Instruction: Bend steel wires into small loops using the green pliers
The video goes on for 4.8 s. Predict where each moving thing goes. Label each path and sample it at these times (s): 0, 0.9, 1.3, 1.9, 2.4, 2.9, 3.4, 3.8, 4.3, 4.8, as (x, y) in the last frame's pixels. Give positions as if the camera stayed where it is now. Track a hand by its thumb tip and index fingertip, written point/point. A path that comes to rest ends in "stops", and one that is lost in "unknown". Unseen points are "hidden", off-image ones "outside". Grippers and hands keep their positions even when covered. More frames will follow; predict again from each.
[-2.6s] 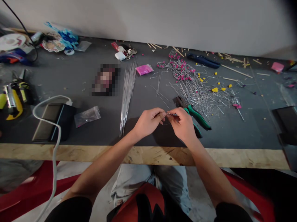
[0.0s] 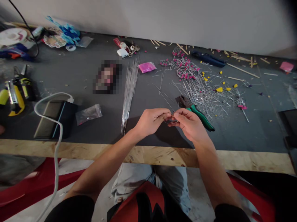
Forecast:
left hand: (170, 114)/(171, 120) (168, 117)/(169, 122) (167, 117)/(168, 122) (170, 119)/(173, 113) (170, 118)/(170, 115) (169, 119)/(171, 116) (172, 119)/(168, 115) (168, 110)/(169, 110) (169, 113)/(169, 112) (170, 114)/(170, 113)
right hand: (175, 114)/(174, 117) (172, 117)/(175, 121) (172, 117)/(174, 119) (172, 114)/(172, 116) (172, 114)/(172, 117) (171, 114)/(170, 115) (171, 114)/(169, 114) (175, 112)/(173, 108) (172, 113)/(171, 110) (174, 113)/(171, 111)

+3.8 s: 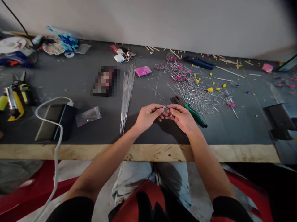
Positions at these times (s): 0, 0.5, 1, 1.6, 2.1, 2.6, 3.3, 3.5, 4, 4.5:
steel wire loop: (167, 113) (167, 115) (168, 115) (166, 115) (164, 116) (165, 115) (164, 119) stops
left hand: (164, 109)/(165, 109) (164, 111)/(165, 111) (166, 112)/(166, 112) (163, 113)/(163, 115) (162, 114)/(161, 119) (163, 113)/(163, 119) (166, 116)/(160, 122) (166, 116)/(160, 122) (166, 115)/(160, 121) (164, 118)/(162, 122)
right hand: (170, 110)/(168, 107) (167, 112)/(166, 109) (168, 111)/(166, 110) (166, 111)/(165, 110) (165, 111)/(164, 111) (166, 112)/(164, 110) (166, 117)/(165, 114) stops

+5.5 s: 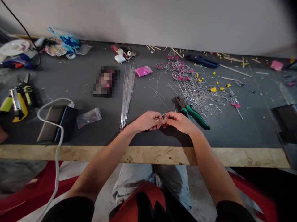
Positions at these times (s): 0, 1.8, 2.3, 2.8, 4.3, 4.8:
green-handled pliers: (187, 112) (204, 148) (186, 187) (181, 181) (170, 138) (168, 136)
steel wire loop: (161, 121) (152, 143) (165, 148) (162, 146) (163, 109) (161, 106)
left hand: (167, 121)/(162, 124) (152, 145)/(159, 139) (158, 153)/(164, 149) (157, 150)/(165, 147) (181, 148)/(177, 131) (177, 144)/(172, 133)
right hand: (165, 120)/(164, 122) (205, 159)/(198, 146) outside/(188, 184) (188, 206)/(173, 183) (167, 147)/(163, 139) unknown

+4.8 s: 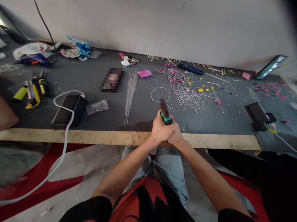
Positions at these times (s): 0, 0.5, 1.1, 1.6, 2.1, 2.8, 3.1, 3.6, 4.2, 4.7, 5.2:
green-handled pliers: (166, 117) (175, 114) (179, 123) (177, 124) (173, 128) (164, 119) (165, 120) (167, 116) (173, 121) (172, 124) (170, 129)
steel wire loop: (161, 95) (171, 92) (163, 108) (163, 107) (161, 110) (159, 107) (161, 109) (163, 104) (160, 108) (158, 109) (152, 109)
left hand: (173, 124)/(169, 116) (180, 122)/(172, 108) (162, 109)/(166, 106) (160, 111)/(164, 108) (159, 112)/(161, 110) (175, 129)/(172, 117) (173, 130)/(173, 120) (177, 129)/(172, 115) (159, 109)/(160, 107) (157, 108)/(158, 110) (146, 104)/(145, 108)

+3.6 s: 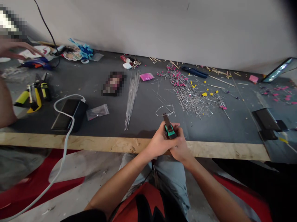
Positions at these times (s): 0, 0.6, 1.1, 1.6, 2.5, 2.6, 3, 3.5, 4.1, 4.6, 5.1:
green-handled pliers: (169, 129) (175, 135) (174, 138) (173, 144) (190, 118) stops
steel wire loop: (165, 111) (162, 116) (160, 117) (153, 118) (164, 125) (167, 125) (168, 129) (169, 134) (167, 148) (166, 150) (168, 144)
left hand: (180, 139)/(175, 124) (161, 118)/(162, 115) (159, 117)/(160, 118) (147, 113)/(146, 116) (156, 120)/(159, 117) (159, 123)/(162, 119) (165, 132)/(170, 124) (166, 134)/(168, 135) (164, 143)/(166, 147) (165, 145)/(167, 151) (163, 138)/(163, 142)
right hand: (167, 142)/(170, 131) (172, 147)/(169, 141) (173, 151)/(169, 143) (175, 158)/(169, 145) (179, 130)/(178, 120) (174, 133)/(171, 124) (173, 130)/(166, 126) (175, 132)/(170, 133) (171, 137)/(180, 148) (171, 143)/(180, 150) (174, 136)/(179, 146)

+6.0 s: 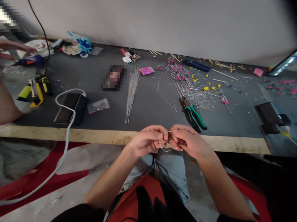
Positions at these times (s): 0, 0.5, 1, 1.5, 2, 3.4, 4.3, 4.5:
steel wire loop: (168, 142) (168, 145) (165, 141) (167, 135) (167, 144) (161, 132) (161, 129) (158, 124)
left hand: (163, 136)/(164, 139) (165, 140)/(166, 141) (166, 133)/(166, 137) (164, 132)/(168, 127) (161, 141)/(165, 141) (154, 135)/(156, 137) (158, 136)/(157, 138) (156, 134)/(156, 132)
right hand: (172, 132)/(177, 141) (170, 135)/(173, 145) (171, 131)/(172, 140) (169, 134)/(168, 139) (174, 140)/(173, 143) (167, 125)/(169, 130) (167, 121)/(167, 126) (168, 121)/(164, 123)

